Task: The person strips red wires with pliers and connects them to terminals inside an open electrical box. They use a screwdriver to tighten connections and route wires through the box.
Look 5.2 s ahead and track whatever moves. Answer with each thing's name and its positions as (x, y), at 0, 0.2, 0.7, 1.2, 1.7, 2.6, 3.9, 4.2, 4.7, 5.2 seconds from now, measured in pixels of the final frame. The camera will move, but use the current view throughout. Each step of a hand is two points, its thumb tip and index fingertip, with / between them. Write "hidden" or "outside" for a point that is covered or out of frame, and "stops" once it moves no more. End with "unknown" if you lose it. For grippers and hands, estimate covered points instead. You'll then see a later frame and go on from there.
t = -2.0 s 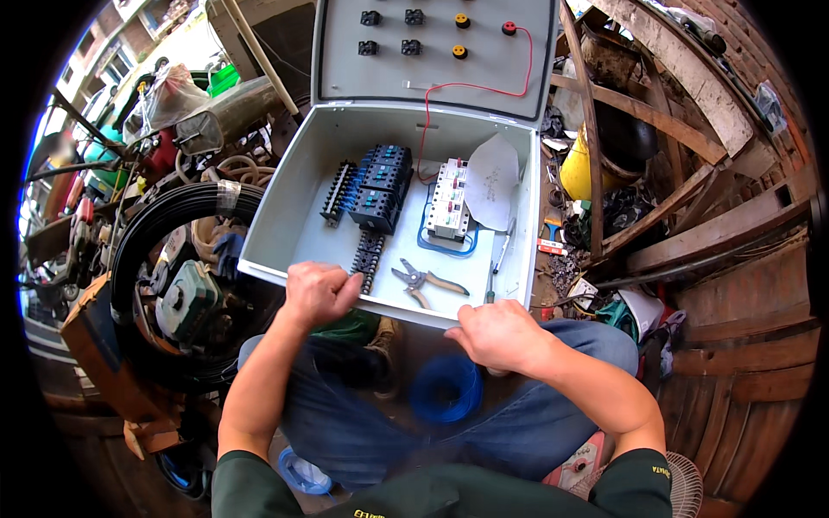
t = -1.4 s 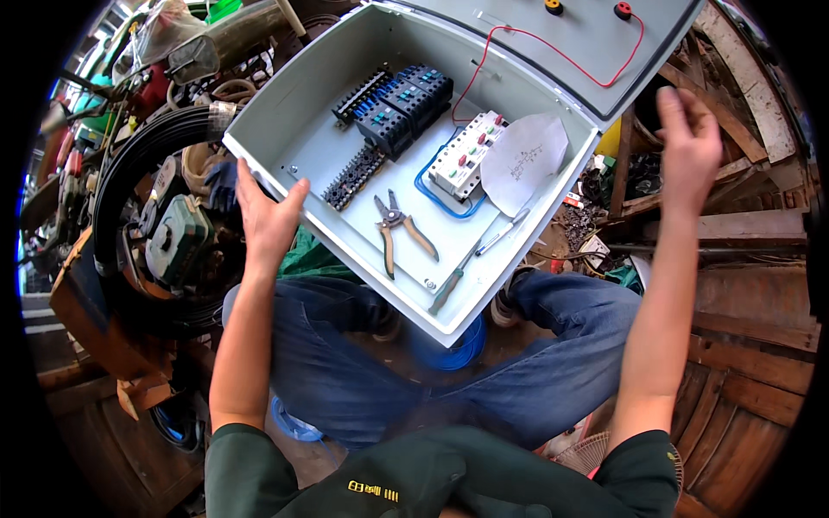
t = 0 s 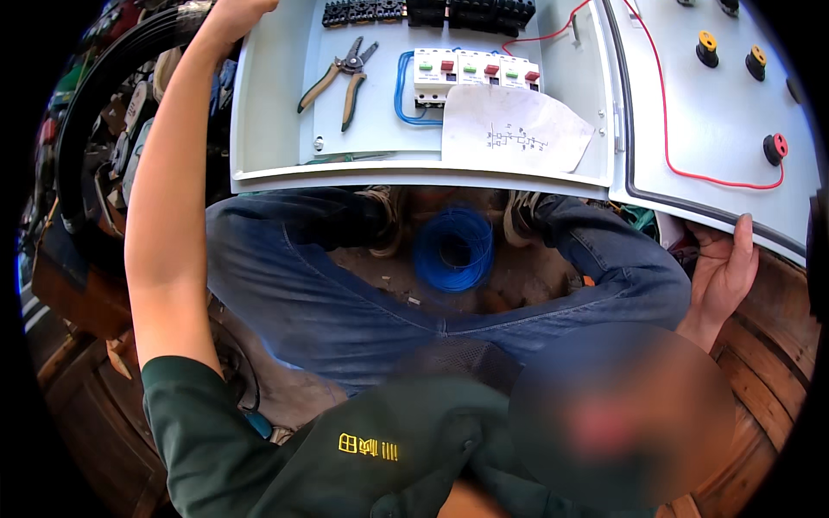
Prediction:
grey electrical box with hinged door: (486, 71) (485, 89) (536, 33) stops
long red wire: hidden hidden hidden hidden (455, 335) (691, 324) (764, 188) (771, 208) (766, 182) (754, 171)
left hand: (277, 5)/outside (282, 3)/outside (363, 19)/outside (392, 109)/(408, 20) (375, 316)/(386, 303) (661, 360)/(668, 342) (721, 80)/(715, 88) (767, 98)/(759, 102) unknown
right hand: (748, 225)/(736, 192) (725, 245)/(698, 223) (426, 198)/(432, 191) (411, 242)/(414, 235) (534, 368)/(543, 353) (677, 353)/(700, 296) (788, 234)/(791, 242) (775, 249)/(781, 255) (764, 199)/(767, 199) (756, 185)/(759, 184)

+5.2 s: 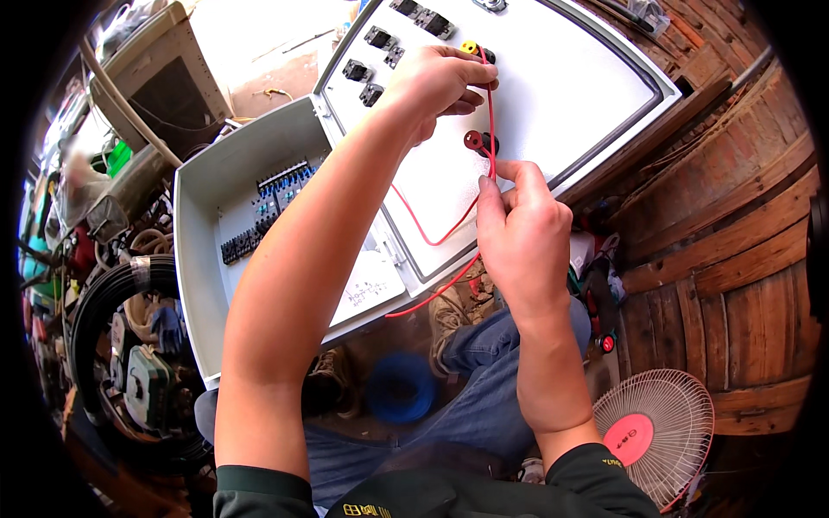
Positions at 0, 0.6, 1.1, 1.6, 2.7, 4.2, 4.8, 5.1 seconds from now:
wire stripper pliers with tan handles: (251, 295) (251, 295) (251, 295) (251, 295) (255, 294) (301, 335) (313, 332) (315, 336)
long red wire: (494, 171) (495, 159) (419, 368) (403, 361) (291, 358) (323, 382) (355, 362) (355, 362)
short red wire piece: hidden hidden hidden hidden hidden (289, 301) (264, 329) (267, 335)
left hand: (496, 73)/(483, 71) (490, 66)/(485, 67) (394, 294)/(423, 271) (317, 338)/(331, 328) (204, 355)/(195, 348) (259, 328)/(261, 325) (260, 340)/(264, 330) (264, 345)/(267, 337)
right hand: (484, 186)/(495, 179) (490, 173)/(495, 164) (462, 291)/(445, 272) (599, 277)/(596, 264) (259, 309)/(273, 311) (298, 386)/(293, 337) (343, 362)/(308, 297) (350, 363)/(313, 301)

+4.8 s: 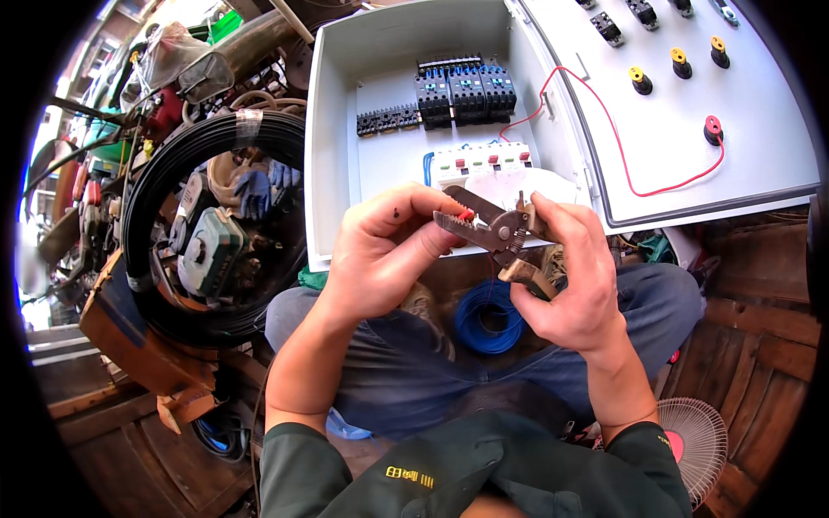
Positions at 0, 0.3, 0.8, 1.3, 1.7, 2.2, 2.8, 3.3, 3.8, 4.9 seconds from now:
wire stripper pliers with tan handles: (508, 238) (507, 243) (514, 260) (525, 354) (529, 353) (588, 334) (572, 321) (540, 335) stops
short red wire piece: (464, 218) (467, 225) (464, 245) (509, 340) (514, 338) (504, 311) (526, 326) (530, 326) (523, 325) (516, 326)
left hand: (453, 229)/(462, 218) (455, 236)/(464, 228) (484, 266)/(468, 243) (523, 360)/(491, 343) (531, 355)/(500, 343) (520, 334)/(485, 312) (513, 326)/(522, 318) (515, 330)/(517, 322) (510, 330)/(516, 325) (523, 349)/(505, 331)
right hand: (522, 281)/(536, 198) (529, 284)/(542, 204) (533, 301)/(532, 234) (519, 375)/(545, 328) (522, 377)/(546, 332) (560, 346)/(571, 318) (542, 325)/(553, 304) (542, 351)/(560, 314) (546, 352)/(564, 312) (542, 358)/(554, 326)

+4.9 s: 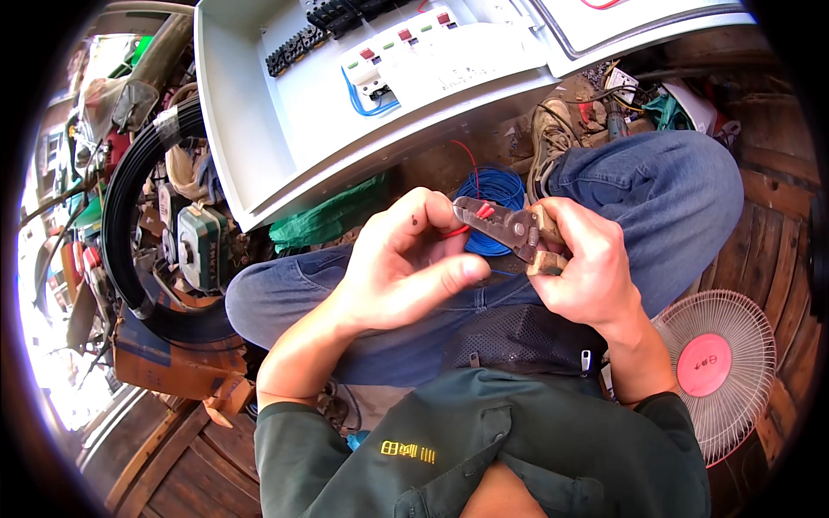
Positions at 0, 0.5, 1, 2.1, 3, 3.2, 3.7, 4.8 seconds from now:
wire stripper pliers with tan handles: (525, 234) (554, 201) (627, 192) (474, 159) (721, 220) (792, 174) hidden hidden
long red wire: (470, 157) (470, 157) (470, 157) (480, 188) (583, 185) (656, 160) hidden outside
short red wire piece: (461, 229) (440, 206) (279, 83) (302, 116) stops
left hand: (481, 260)/(454, 238) (482, 227)/(440, 217) (268, 105)/(275, 94) (338, 199)/(346, 151) (469, 193)/(478, 179) (558, 177)/(581, 162) unknown
right hand: (531, 262)/(536, 217) (531, 233)/(544, 157) (608, 218)/(610, 144) (464, 181)/(464, 173) (671, 259)/(667, 210) (752, 198)/(732, 146) unknown

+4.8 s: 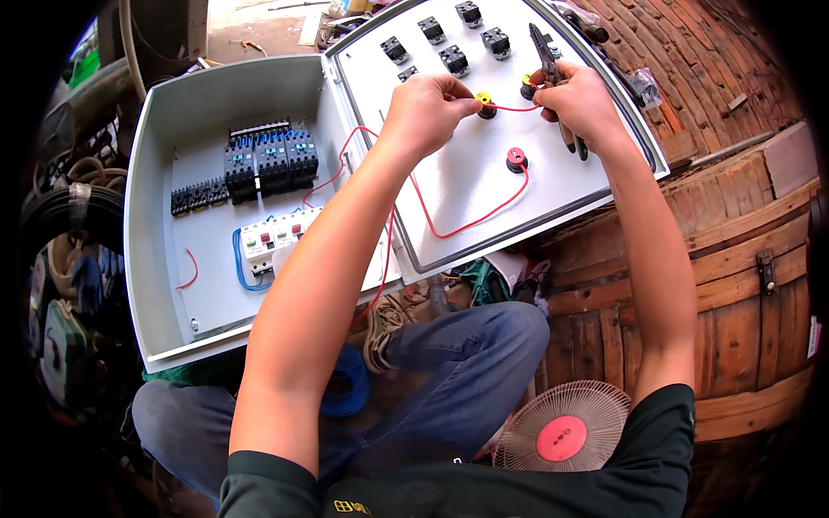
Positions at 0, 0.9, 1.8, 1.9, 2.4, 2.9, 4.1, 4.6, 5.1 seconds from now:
wire stripper pliers with tan handles: (556, 88) (553, 83) (473, 269) (463, 267) (467, 282) (443, 338) (464, 324) (465, 304) (409, 320)
long red wire: (447, 129) (444, 135) (468, 215) (464, 236) (456, 281) (393, 379) (396, 347) (438, 284) (371, 286)
short red wire piece: hidden hidden hidden hidden hidden (442, 259) (350, 176) (352, 199) (347, 229)
left hand: (477, 106)/(468, 103) (476, 106)/(471, 100) (448, 224)/(439, 214) (450, 243)/(443, 232) (455, 289)/(442, 255) (419, 373)/(455, 293) (365, 227)/(343, 202) (356, 231)/(367, 221) (349, 239)/(362, 225)
right hand: (536, 96)/(533, 85) (541, 91)/(533, 82) (452, 296)/(447, 265) (443, 296)/(436, 264) (446, 305)/(437, 273) (432, 368)/(413, 350) (432, 317)/(427, 306) (422, 307)/(424, 299) (382, 324)/(383, 312)

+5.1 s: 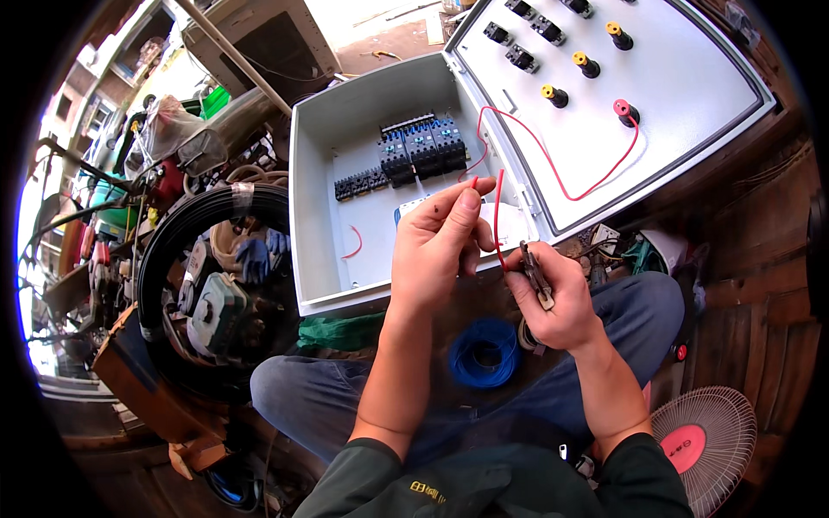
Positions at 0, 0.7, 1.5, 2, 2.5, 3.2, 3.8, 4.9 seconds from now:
wire stripper pliers with tan handles: (536, 276) (534, 288) (538, 286) (539, 267) (499, 321) (394, 407) (384, 409) (395, 404)
long red wire: (499, 240) (490, 255) (494, 258) (485, 266) (431, 272) (399, 350) (398, 354) (413, 306)
short red wire piece: (473, 189) (485, 209) (480, 205) (451, 191) (416, 190) (376, 385) (374, 395) (370, 396)
left hand: (472, 195)/(489, 186) (477, 217)/(501, 212) (472, 207)/(495, 204) (441, 194)/(467, 189) (402, 199)/(433, 195) (320, 417)/(339, 403) (320, 424)/(338, 415) (308, 423)/(328, 413)
right hand: (511, 278)/(512, 266) (523, 292)/(522, 270) (515, 289)/(515, 267) (507, 275)/(513, 256) (476, 335)/(465, 313) (389, 425)/(372, 424) (384, 427)/(368, 424) (392, 425)/(390, 430)

